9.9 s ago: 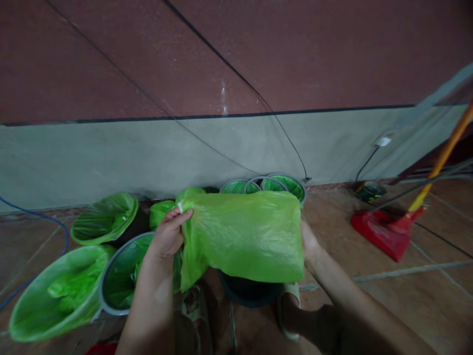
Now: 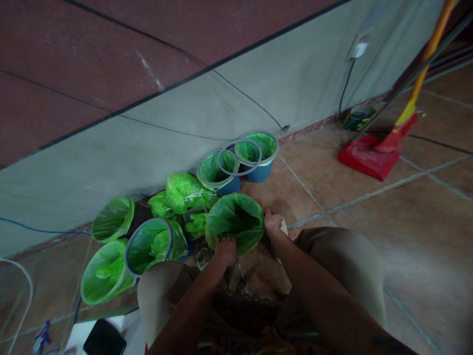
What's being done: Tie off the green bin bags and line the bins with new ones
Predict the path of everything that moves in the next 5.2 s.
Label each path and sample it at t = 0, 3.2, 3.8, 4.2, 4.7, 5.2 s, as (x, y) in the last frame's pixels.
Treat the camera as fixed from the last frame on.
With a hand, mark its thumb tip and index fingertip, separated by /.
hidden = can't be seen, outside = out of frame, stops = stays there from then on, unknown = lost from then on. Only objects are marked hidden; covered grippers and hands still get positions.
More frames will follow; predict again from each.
dark blue bin: (235, 231) (229, 216) (225, 216) (225, 215) (222, 214) (219, 211)

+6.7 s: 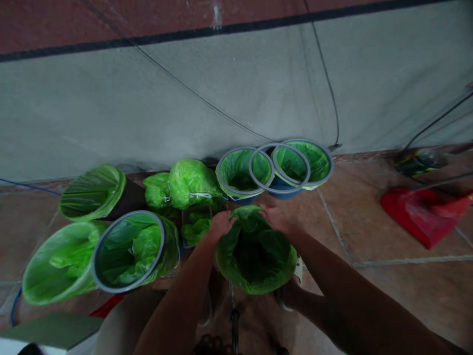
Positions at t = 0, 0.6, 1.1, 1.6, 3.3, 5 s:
green bin bag: (256, 249) (255, 247) (256, 249) (250, 241) stops
grey bin rim ring: (279, 169) (279, 169) (279, 169) (279, 169) (279, 169) (253, 234)
left hand: (235, 218)/(230, 218) (229, 206)/(227, 204) (238, 213)/(239, 210) (229, 213)/(223, 200) (233, 201)/(233, 204) (217, 227)/(216, 237)
right hand: (259, 212)/(259, 209) (262, 207)/(263, 200) (248, 209)/(246, 208) unknown

